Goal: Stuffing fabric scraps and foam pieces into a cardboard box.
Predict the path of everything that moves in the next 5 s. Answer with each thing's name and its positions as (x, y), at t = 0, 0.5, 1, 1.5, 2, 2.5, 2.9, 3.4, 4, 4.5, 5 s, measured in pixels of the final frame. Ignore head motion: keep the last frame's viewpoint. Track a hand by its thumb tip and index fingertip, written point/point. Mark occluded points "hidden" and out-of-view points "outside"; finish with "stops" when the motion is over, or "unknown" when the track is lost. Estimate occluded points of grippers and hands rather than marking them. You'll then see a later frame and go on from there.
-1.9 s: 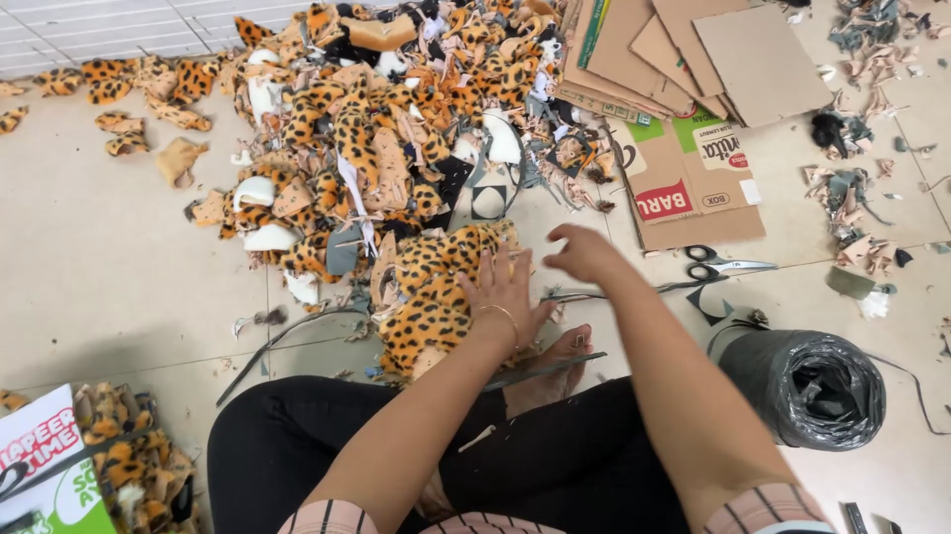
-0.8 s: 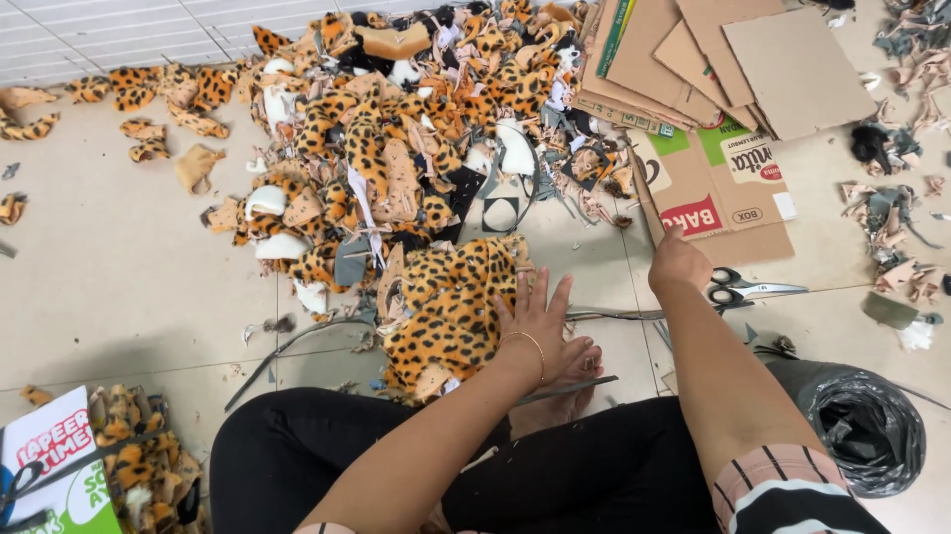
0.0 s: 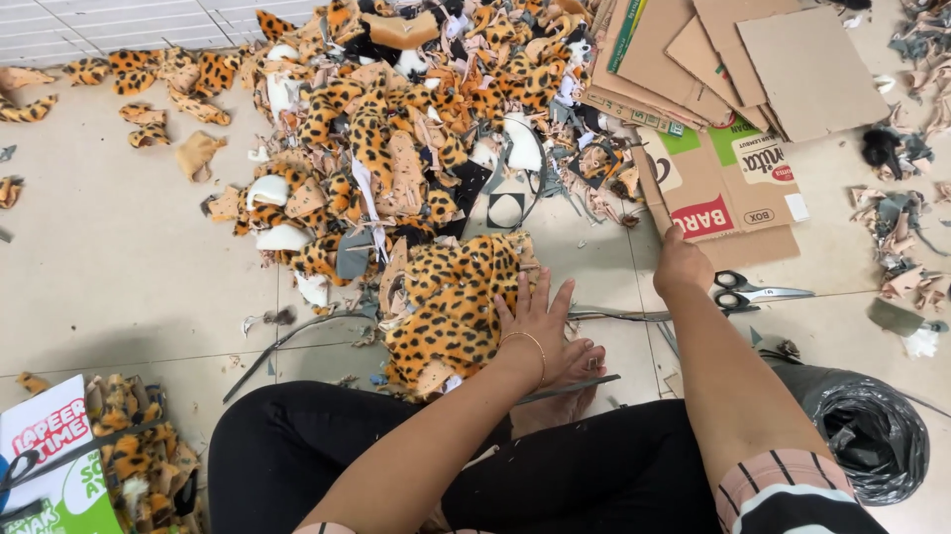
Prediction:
brown MINYAKITA cardboard sheet: (739, 246) (693, 186) (596, 251) (457, 299) (451, 337) (452, 331) (451, 330) (457, 315) (451, 319) (440, 316) (443, 310)
left hand: (591, 343)/(569, 283) (580, 337)/(550, 277) (484, 261)/(458, 231) (407, 367)/(398, 346) (387, 363)/(371, 331) (391, 365)/(376, 332) (399, 342)/(370, 310) (446, 342)/(412, 296) (436, 330)/(412, 298) (395, 297)/(373, 279) (396, 282)/(378, 271)
right hand: (670, 264)/(673, 246) (712, 214)/(707, 189) (757, 223)/(803, 202) (552, 303)/(558, 253) (540, 329)/(543, 284) (535, 327)/(536, 285) (499, 319)/(500, 284) (464, 346)/(449, 306) (469, 351)/(453, 312) (454, 334)/(450, 313) (414, 195)/(444, 184)

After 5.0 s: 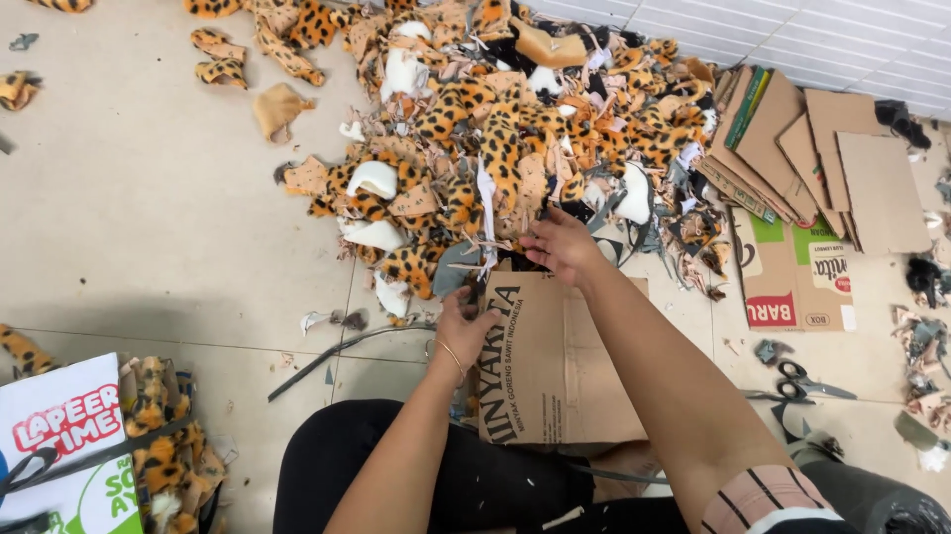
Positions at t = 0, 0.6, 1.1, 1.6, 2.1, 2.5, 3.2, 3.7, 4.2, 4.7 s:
wide tan-backed fabric scrap: (529, 196) (556, 193) (576, 325) (556, 329) (557, 318) (548, 308) (547, 306) (540, 310) (531, 315) (549, 313)
long leopard fabric strip: (501, 148) (501, 148) (501, 148) (501, 148) (501, 148) (501, 148) (501, 148) (501, 148) (491, 158) (516, 178)
left hand: (500, 311)/(467, 291) (505, 308)/(474, 289) (504, 312)/(474, 290) (505, 311)/(476, 287) (529, 327)/(488, 299) (507, 303)/(487, 305) (507, 312)/(494, 311) stops
right hand: (531, 223)/(551, 214) (592, 175)/(599, 172) (638, 329)/(638, 322) (590, 341)/(613, 327) (598, 328)/(603, 337) (596, 323)/(605, 323) (603, 322)/(613, 298) (541, 323)/(554, 319) (476, 220)/(475, 192) (536, 199)/(546, 184)

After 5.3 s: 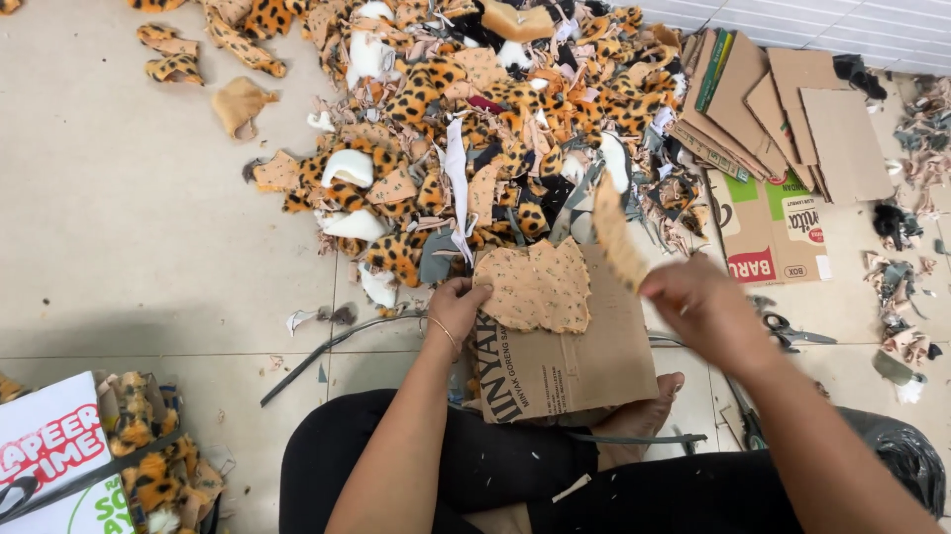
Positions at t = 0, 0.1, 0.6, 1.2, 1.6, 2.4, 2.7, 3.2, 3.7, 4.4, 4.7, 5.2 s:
long leopard fabric strip: (615, 234) (593, 290) (605, 319) (608, 321) (607, 322) (605, 318) (606, 319) (606, 316) (602, 307) (604, 319) stops
long leopard fabric strip: (483, 193) (483, 193) (483, 193) (483, 193) (483, 193) (483, 193) (483, 193) (483, 193) (483, 193) (486, 186) (483, 181) (621, 156)
right hand: (646, 302)/(627, 299) (634, 337)/(619, 341) (622, 315)/(624, 304) (603, 322)/(610, 299) (616, 309)/(608, 280) (611, 342)/(613, 338) (625, 415)/(617, 397) (607, 418)/(623, 398) (614, 370)/(606, 366) (541, 190)/(524, 178) (514, 170)/(515, 156) (654, 141)/(666, 105)

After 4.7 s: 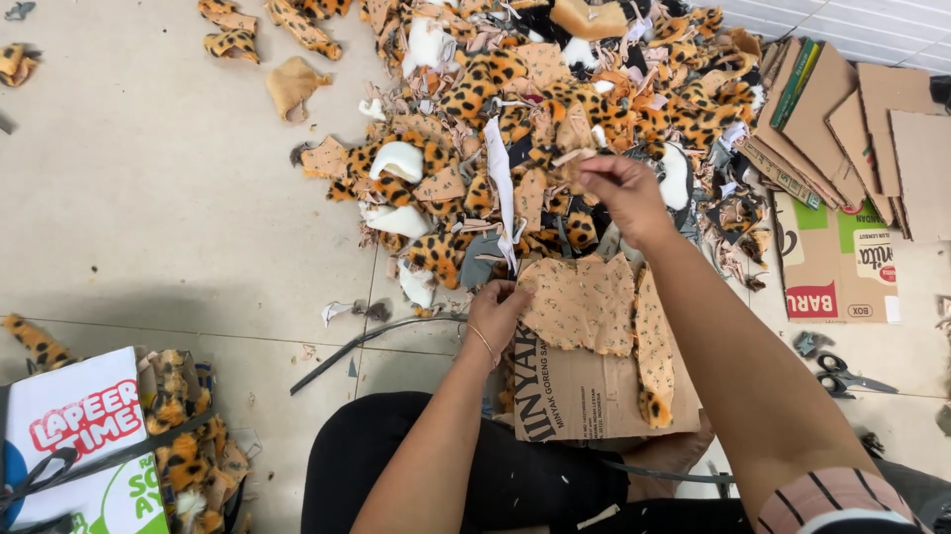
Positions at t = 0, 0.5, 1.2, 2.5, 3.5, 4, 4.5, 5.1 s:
long leopard fabric strip: (538, 188) (703, 181) (686, 318) (698, 347) (711, 326) (705, 344) (706, 356) (732, 357)
right hand: (573, 180)/(575, 165) (740, 166)/(760, 127) (715, 357)/(721, 350) (673, 302)/(694, 283) (710, 359)/(735, 331) (703, 395)/(705, 377) (707, 410)/(714, 383) (689, 315)/(708, 289)

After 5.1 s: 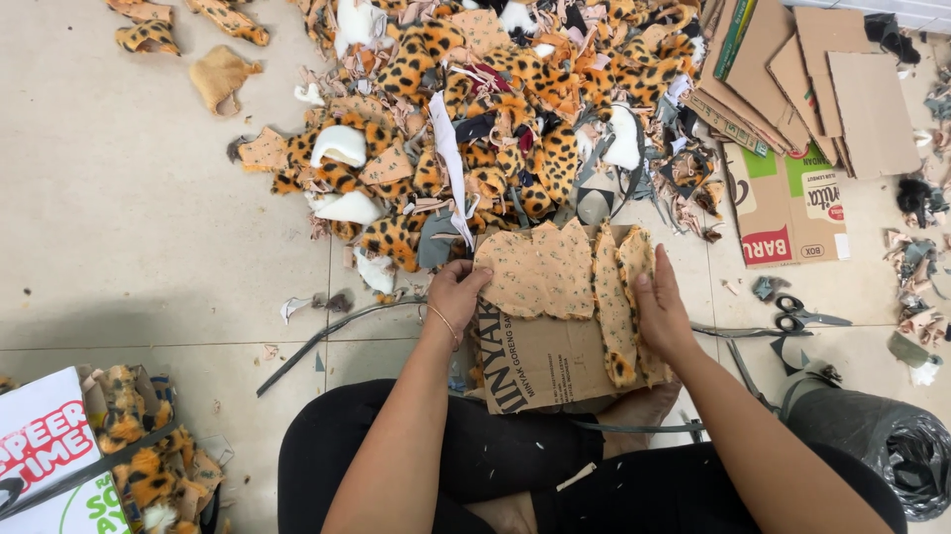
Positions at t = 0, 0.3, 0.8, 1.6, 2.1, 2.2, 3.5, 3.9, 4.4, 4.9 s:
brown MINYAKITA cardboard sheet: (571, 323) (566, 325) (563, 325) (557, 342) (522, 362) (516, 362) (549, 393) (543, 394) (548, 390) (563, 381)
curved leopard fabric scrap: (556, 162) (556, 162) (556, 162) (580, 280) (560, 327) (560, 329) (524, 343) (517, 339) (512, 335) (508, 341)
right hand: (643, 270)/(661, 244) (631, 271)/(645, 241) (562, 211)/(552, 209) (622, 270)/(611, 258) (600, 349)/(591, 330) (600, 350)/(595, 330) (542, 340)/(545, 318) (519, 339)/(523, 337) (527, 330)/(534, 333) (522, 311)/(537, 294)

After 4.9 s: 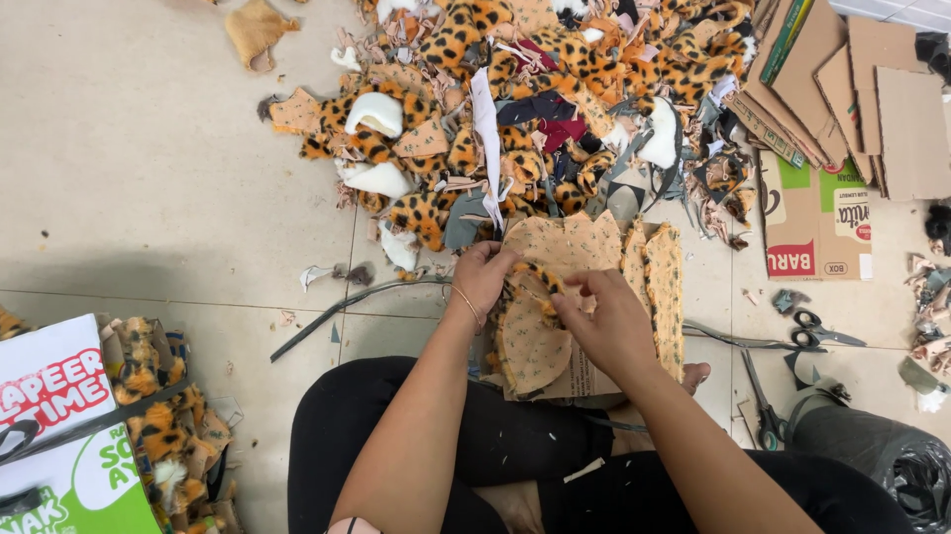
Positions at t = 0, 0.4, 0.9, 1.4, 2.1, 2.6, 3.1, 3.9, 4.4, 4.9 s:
brown MINYAKITA cardboard sheet: (585, 374) (587, 370) (593, 350) (594, 350) (594, 332) (594, 331) (582, 331) (585, 331) (595, 332) (604, 335)
wide tan-backed fabric scrap: (566, 248) (561, 238) (561, 254) (572, 257) (569, 257) (569, 257) (568, 255) (563, 271) (567, 259) (578, 261)
small leopard fabric scrap: hidden hidden (531, 165) (635, 335) (592, 375) stops
orange black-spotted fur scrap: (421, 215) (421, 215) (421, 215) (421, 215) (421, 215) (421, 215) (421, 215) (428, 205) (642, 262) (677, 273)
left hand: (519, 250)/(516, 253) (520, 252)/(515, 255) (516, 260)/(513, 256) (521, 257)/(514, 256) (520, 259)/(513, 256) (517, 254)/(514, 262) (517, 258)/(513, 257) (518, 255)/(513, 256) (513, 247)/(495, 238) (536, 274)/(537, 276)
right hand: (553, 300)/(569, 284) (533, 276)/(552, 259) (526, 167)/(530, 159) (652, 304)/(641, 300) (605, 371)/(608, 350) (590, 379)/(577, 369) (583, 335)/(576, 330) (460, 188)/(452, 178) (672, 267)/(663, 205) (682, 308)/(667, 284)

